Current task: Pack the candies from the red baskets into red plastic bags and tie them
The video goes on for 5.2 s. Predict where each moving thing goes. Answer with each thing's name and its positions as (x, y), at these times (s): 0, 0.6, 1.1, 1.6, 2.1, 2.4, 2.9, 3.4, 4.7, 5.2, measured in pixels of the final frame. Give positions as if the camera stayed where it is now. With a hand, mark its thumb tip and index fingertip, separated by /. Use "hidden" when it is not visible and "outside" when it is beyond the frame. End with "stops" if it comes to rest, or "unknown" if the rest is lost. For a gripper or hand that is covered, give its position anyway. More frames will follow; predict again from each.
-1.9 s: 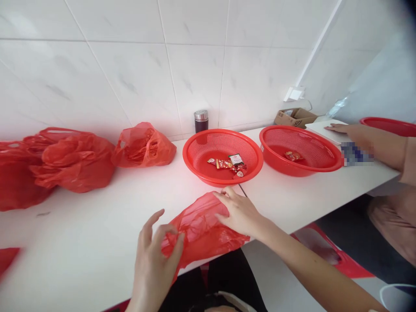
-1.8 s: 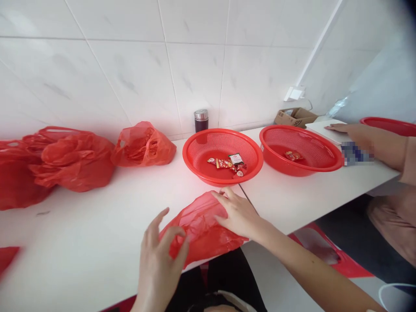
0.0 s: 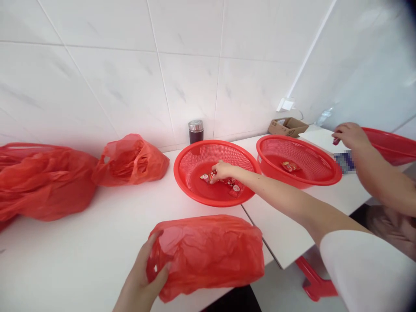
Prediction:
red plastic bag: (207, 255) (211, 254) (210, 253) (211, 247) (210, 246) (211, 244) (207, 251) (211, 261) (196, 268) (179, 304)
pair of red and white snack packets: (216, 176) (208, 174) (212, 240) (211, 232) stops
handful of small red candies: (234, 186) (234, 186) (234, 186) (232, 187) (226, 191) (218, 191) (201, 247) (204, 254) stops
left hand: (168, 255)/(160, 231) (174, 254)/(165, 230) (180, 262)/(172, 227) (177, 258)/(172, 232) (174, 261)/(161, 236) (168, 262)/(151, 240) (167, 261)/(168, 262) (161, 284)/(170, 271) (131, 283)/(143, 284) (91, 304)/(103, 256)
right hand: (209, 173)/(209, 170) (205, 176)/(205, 173) (211, 265)/(210, 238) (236, 196)/(225, 183) (228, 193)/(218, 186) (224, 197)/(217, 194) (207, 255)/(197, 248) (207, 184)/(202, 177) (238, 226)/(234, 223) (235, 224)/(240, 221)

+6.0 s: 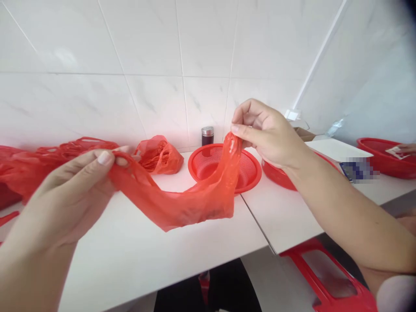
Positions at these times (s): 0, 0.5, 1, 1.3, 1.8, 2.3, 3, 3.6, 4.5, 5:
red plastic bag: (185, 203) (171, 220) (170, 212) (182, 206) (178, 226) (190, 236) (197, 228) (198, 230) (197, 225) (184, 227)
left hand: (110, 154)/(128, 157) (190, 173)/(192, 180) (181, 181)/(181, 189) (168, 179)/(181, 175) (137, 224)/(143, 242) (166, 222)/(172, 216) (177, 219)/(182, 208) (178, 219)/(182, 210) (174, 200)/(175, 196) (186, 208)/(188, 210)
right hand: (228, 133)/(233, 128) (162, 151)/(160, 148) (184, 183)/(181, 184) (184, 172)/(175, 169) (232, 184)/(232, 194) (199, 214)/(203, 213) (209, 207)/(209, 207) (214, 202)/(215, 205) (216, 200)/(220, 206) (206, 211)/(211, 193)

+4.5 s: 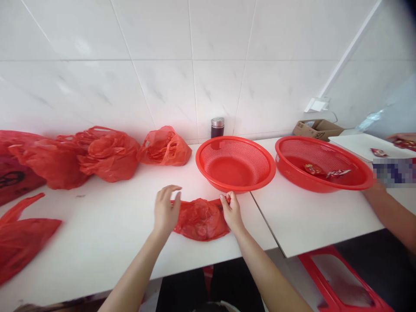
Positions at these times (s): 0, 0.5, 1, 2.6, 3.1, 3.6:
red plastic bag: (202, 219) (188, 221) (63, 228) hidden hidden hidden
left hand: (179, 193)/(180, 189) (191, 202)/(193, 204) (75, 198)/(75, 199) (149, 199)/(153, 186) unknown
right hand: (222, 196)/(227, 202) (211, 207)/(218, 188) (209, 207)/(210, 197) (208, 208)/(206, 204) unknown

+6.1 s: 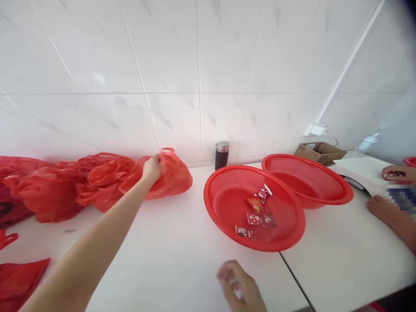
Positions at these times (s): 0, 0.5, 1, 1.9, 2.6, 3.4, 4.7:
red plastic bag: hidden (160, 185) (145, 207) outside outside (219, 290) (225, 295)
red bag of spare bags: (168, 176) (176, 196) (176, 179) stops
left hand: (164, 157)/(163, 161) (161, 163)/(164, 168) (111, 217)/(112, 219) outside outside/(179, 305) (190, 307)/(189, 266) (180, 290)/(176, 255)

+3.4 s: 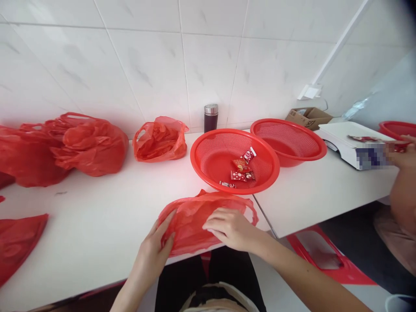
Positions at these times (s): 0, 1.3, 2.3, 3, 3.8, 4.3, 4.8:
red plastic bag: (202, 224) (207, 227) (209, 226) (210, 226) (212, 226) (193, 228) (198, 233)
red and gold snack packet: (240, 165) (234, 167) (205, 215) stops
handful of red and white candies: (242, 175) (242, 175) (242, 175) (218, 177) (204, 176) (192, 225) (196, 224)
left hand: (177, 236)/(176, 211) (169, 226)/(165, 205) (175, 221)/(173, 201) (169, 228)/(166, 210) (171, 227)/(169, 208) (156, 224)/(152, 207) (158, 225)/(162, 216)
right hand: (212, 228)/(202, 231) (238, 178)/(229, 172) (220, 191)/(208, 191) (225, 183)/(213, 170) (203, 188)/(194, 175) (197, 238)/(180, 218) (193, 224)/(189, 209)

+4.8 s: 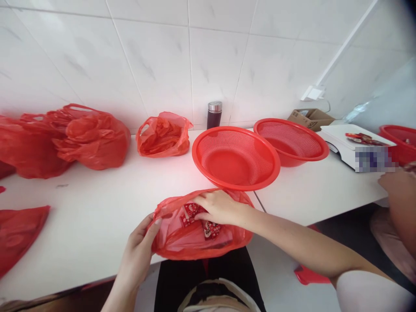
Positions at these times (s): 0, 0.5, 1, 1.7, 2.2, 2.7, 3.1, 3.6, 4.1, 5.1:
red plastic bag: (202, 227) (205, 230) (200, 228) (192, 226) (171, 227) (156, 211) (183, 214) (190, 212) (183, 226) (185, 218)
left hand: (162, 218)/(166, 210) (162, 218)/(165, 214) (160, 217)/(162, 217) (140, 219)/(142, 220) unknown
right hand: (196, 218)/(192, 204) (207, 224)/(203, 220) (212, 246)/(202, 239) (238, 233)/(238, 229) (269, 184)/(265, 187) (255, 141)/(233, 157) (198, 135)/(189, 140) (243, 175)/(242, 172) (156, 150)/(150, 131) (189, 164)/(193, 177)

